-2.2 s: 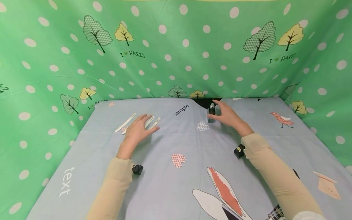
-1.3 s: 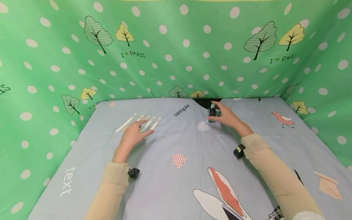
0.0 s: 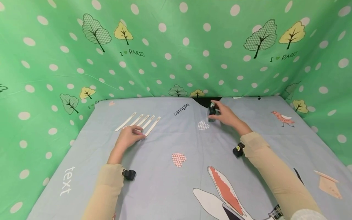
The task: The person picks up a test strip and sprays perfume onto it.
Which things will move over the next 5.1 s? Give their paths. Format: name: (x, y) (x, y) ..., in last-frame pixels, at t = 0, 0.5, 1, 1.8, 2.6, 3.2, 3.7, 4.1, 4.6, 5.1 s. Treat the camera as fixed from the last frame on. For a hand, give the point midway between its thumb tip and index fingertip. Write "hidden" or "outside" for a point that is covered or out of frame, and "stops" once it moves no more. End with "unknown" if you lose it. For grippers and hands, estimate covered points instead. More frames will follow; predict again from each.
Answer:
white paper test strip: (152, 126) (152, 126) (153, 126) (155, 126) (154, 124) (156, 123) (157, 121) (159, 118) (161, 114) (162, 113)
left hand: (140, 133) (141, 136) (141, 137) (141, 135) (141, 133) (142, 131) (142, 129) (144, 127) (146, 123) (147, 122)
right hand: (209, 108) (209, 108) (209, 109) (208, 109) (208, 108) (211, 107) (212, 106) (214, 106) (216, 106) (216, 103)

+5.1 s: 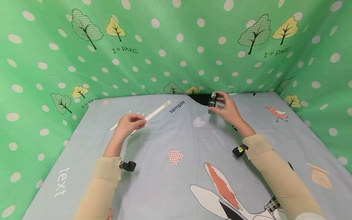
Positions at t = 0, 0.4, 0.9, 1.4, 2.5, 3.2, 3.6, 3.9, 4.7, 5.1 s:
dark glass perfume bottle: (212, 104) (211, 103) (210, 102) (211, 103) (205, 107) (202, 110) (200, 111) (199, 112) stops
white paper test strip: (156, 111) (156, 111) (158, 109) (160, 108) (163, 107) (167, 107) (169, 107) (170, 108) (173, 109) (175, 108)
left hand: (142, 121) (143, 120) (144, 118) (146, 118) (149, 116) (153, 116) (155, 116) (157, 116) (160, 117) (161, 117)
right hand: (211, 100) (210, 99) (209, 99) (210, 97) (201, 102) (196, 107) (194, 108) (193, 108) (191, 110) (191, 111)

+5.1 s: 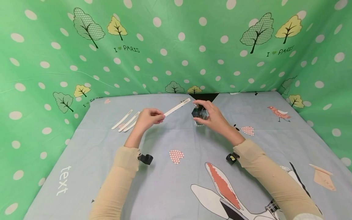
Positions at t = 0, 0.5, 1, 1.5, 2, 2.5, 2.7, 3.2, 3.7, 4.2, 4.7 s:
dark glass perfume bottle: (200, 114) (201, 112) (201, 111) (203, 110) (206, 110) (207, 108) (208, 109) (206, 108) (207, 108) stops
right hand: (192, 110) (194, 109) (194, 107) (195, 107) (199, 106) (201, 104) (200, 104) (199, 105) (200, 104) stops

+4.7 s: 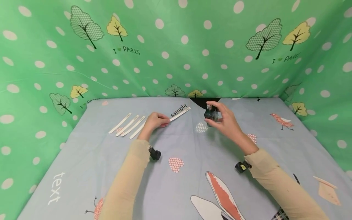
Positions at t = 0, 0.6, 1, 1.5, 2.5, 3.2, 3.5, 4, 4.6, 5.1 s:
dark glass perfume bottle: (212, 115) (214, 116) (215, 116) (215, 117) (217, 117) (220, 118) (219, 119) (217, 120) stops
white paper test strip: (137, 131) (137, 131) (137, 131) (137, 131) (137, 131) (146, 129) (148, 129) (146, 130) (151, 130) (152, 128)
left hand: (167, 121) (159, 122) (154, 122) (137, 122) (130, 136) (131, 136) (131, 135) (128, 133) (131, 127) (134, 124)
right hand: (205, 111) (207, 112) (208, 112) (208, 113) (210, 113) (213, 114) (212, 115) (210, 116) stops

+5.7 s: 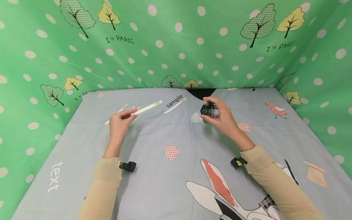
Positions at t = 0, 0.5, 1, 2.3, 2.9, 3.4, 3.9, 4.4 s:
white paper test strip: (146, 109) (151, 106) (155, 105) (163, 104) (166, 104) (167, 104) (168, 105) (165, 102)
left hand: (133, 112) (138, 110) (141, 109) (149, 107) (151, 108) (153, 107) (153, 108) (151, 106)
right hand: (202, 108) (202, 107) (200, 107) (198, 108) stops

